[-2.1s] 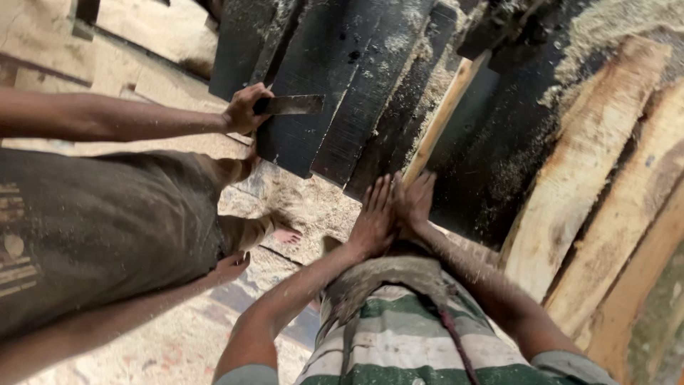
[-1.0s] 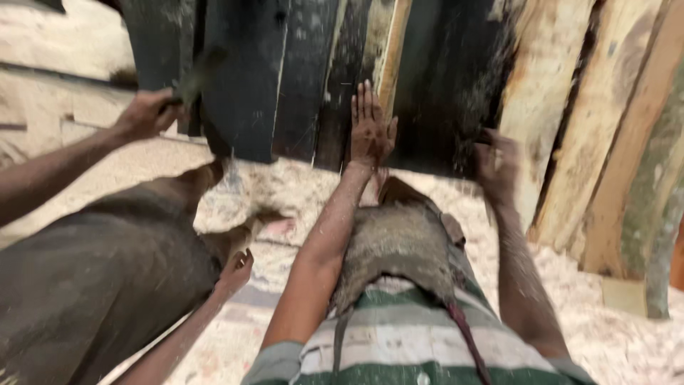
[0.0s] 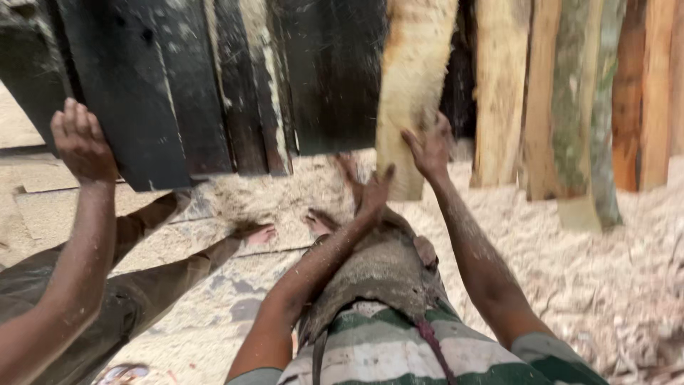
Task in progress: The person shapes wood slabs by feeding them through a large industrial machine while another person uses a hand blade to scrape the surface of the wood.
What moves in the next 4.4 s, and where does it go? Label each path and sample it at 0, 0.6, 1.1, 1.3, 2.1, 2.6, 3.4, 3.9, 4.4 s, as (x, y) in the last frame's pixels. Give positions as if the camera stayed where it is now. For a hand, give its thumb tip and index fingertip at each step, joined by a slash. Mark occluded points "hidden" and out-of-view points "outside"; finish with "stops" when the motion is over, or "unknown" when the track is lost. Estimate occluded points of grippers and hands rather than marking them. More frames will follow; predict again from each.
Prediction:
wide pale wood slab with dark bark edge: (414, 83) (370, 103) (313, 112) (312, 91) (308, 17) (310, 3) outside outside outside
left hand: (397, 165)/(383, 169) (350, 192)/(371, 200) (333, 209)/(322, 199) (327, 188)/(318, 186) (317, 67)/(283, 44) (325, 102)/(290, 72) (301, 15)/outside (275, 157)/(263, 147) (299, 196)/(291, 188)
right hand: (402, 131)/(441, 109) (389, 134)/(356, 144) (341, 177)/(355, 152) (340, 160)/(353, 136) (334, 51)/(352, 31) (340, 49)/(351, 27) outside outside outside

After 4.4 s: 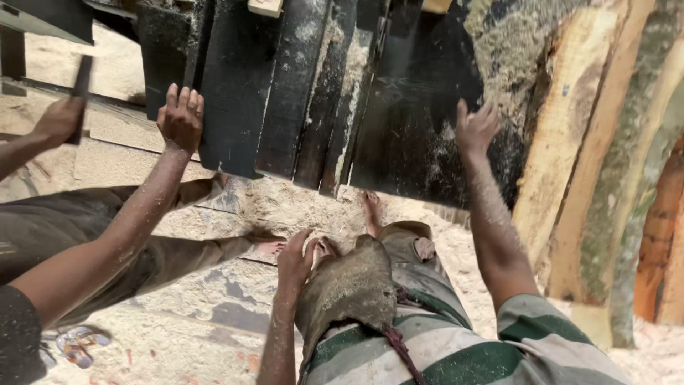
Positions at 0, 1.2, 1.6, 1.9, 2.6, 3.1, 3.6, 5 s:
wide pale wood slab with dark bark edge: (436, 5) (388, 149) (389, 112) (382, 111) (375, 101) (378, 64) hidden (357, 137)
left hand: (314, 238)/(308, 228) (355, 240)/(356, 220) (379, 207)/(352, 158) (384, 181)/(356, 132) (342, 173)/(342, 154) (347, 100)/(351, 70) (304, 192)/(298, 179) (338, 247)/(332, 226)
right hand: (460, 102)/(493, 93) (353, 186)/(395, 165) (355, 154)/(400, 133) (361, 128)/(407, 108) (381, 139)/(388, 122) (399, 55)/(408, 42) (412, 9)/outside (333, 164)/(377, 143)

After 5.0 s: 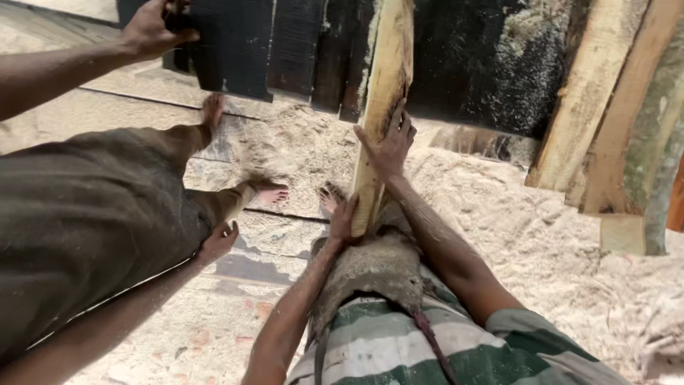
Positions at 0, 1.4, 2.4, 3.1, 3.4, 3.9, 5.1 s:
wide pale wood slab with dark bark edge: (385, 102) (365, 2) outside outside outside hidden (396, 76)
left hand: (365, 219)/(357, 197) (363, 116)/(339, 86) (374, 28)/outside (296, 80)/(257, 46) (290, 81)/(256, 48) (294, 125)/(259, 98) (373, 194)/(368, 199)
right hand: (358, 133)/(406, 106) (345, 88)/(386, 60) (402, 84)/(411, 52) (415, 101)/(428, 75) (414, 94)/(426, 73) (413, 97)/(425, 75) (366, 142)/(405, 118)

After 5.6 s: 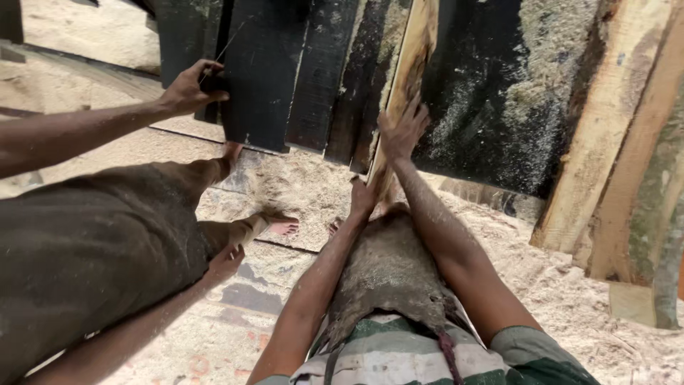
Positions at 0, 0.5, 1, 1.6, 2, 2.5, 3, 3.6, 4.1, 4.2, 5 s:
wide pale wood slab with dark bark edge: (406, 86) (405, 63) (404, 20) (414, 15) (390, 6) hidden hidden hidden hidden hidden hidden
long pale wood slab with brown patch: (595, 123) (595, 123) (595, 123) (595, 123) (595, 123) (553, 151) (515, 150) (451, 147) (419, 143) (415, 139) (426, 49)
left hand: (381, 171)/(366, 184) (390, 169)/(362, 142) (369, 104)/(371, 76) (424, 51)/outside (402, 113)/(358, 80) (399, 215)/(393, 190) (448, 241)/(414, 201) (415, 195)/(410, 194) (376, 237)/(374, 228) (377, 229)/(378, 216) (412, 100)/(392, 69)
right hand: (380, 110)/(420, 91) (369, 129)/(412, 107) (381, 68)/(422, 41) (487, 143)/(493, 132) (539, 233)/(519, 249) (505, 223)/(489, 213) (445, 229)/(442, 219) (462, 216)/(466, 207) (405, 184)/(436, 164) (402, 174)/(432, 156) (435, 47)/(453, 34)

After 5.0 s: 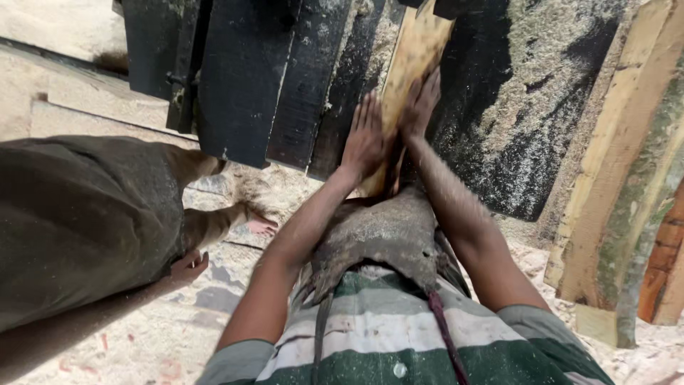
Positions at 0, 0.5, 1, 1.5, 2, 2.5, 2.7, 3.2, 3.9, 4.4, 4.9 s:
long pale wood slab with brown patch: (408, 86) (408, 98) (415, 67) (408, 60) (407, 54) hidden hidden hidden (471, 163) (387, 161) (399, 96)
left hand: (393, 132)/(375, 100) (372, 176)/(371, 144) (376, 121)/(383, 90) (372, 128)/(371, 112) (453, 265)/(459, 224) (494, 307)/(509, 268) (496, 320)/(510, 282) (499, 360)/(511, 331) (383, 254)/(380, 246) (350, 242)/(354, 242) (387, 200)/(360, 158)
right hand: (419, 81)/(437, 68) (408, 138)/(418, 119) (425, 91)/(433, 73) (436, 58)/(444, 43) (432, 32)/(444, 20) (479, 132)/(520, 129) (506, 186)/(544, 196) (497, 152)/(527, 142) (448, 154)/(494, 133) (351, 208)/(392, 183) (369, 149)/(409, 124)

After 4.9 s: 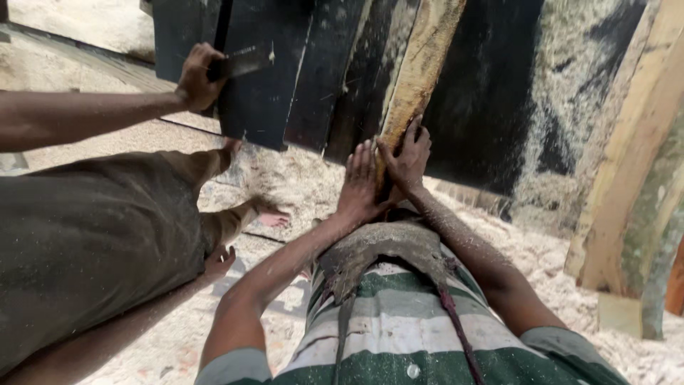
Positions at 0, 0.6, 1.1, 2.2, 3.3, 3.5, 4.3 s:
long pale wood slab with brown patch: (417, 86) (421, 48) (419, 58) hidden (472, 99) (453, 109) (424, 66)
left hand: (400, 195)/(372, 151) (389, 128)/(393, 100) (376, 118)/(390, 98) (358, 156)/(355, 147) (372, 222)/(368, 213) (387, 225)/(379, 217) (394, 160)/(387, 181)
right hand: (381, 142)/(424, 116) (412, 92)/(420, 70) (406, 139)/(418, 106) unknown

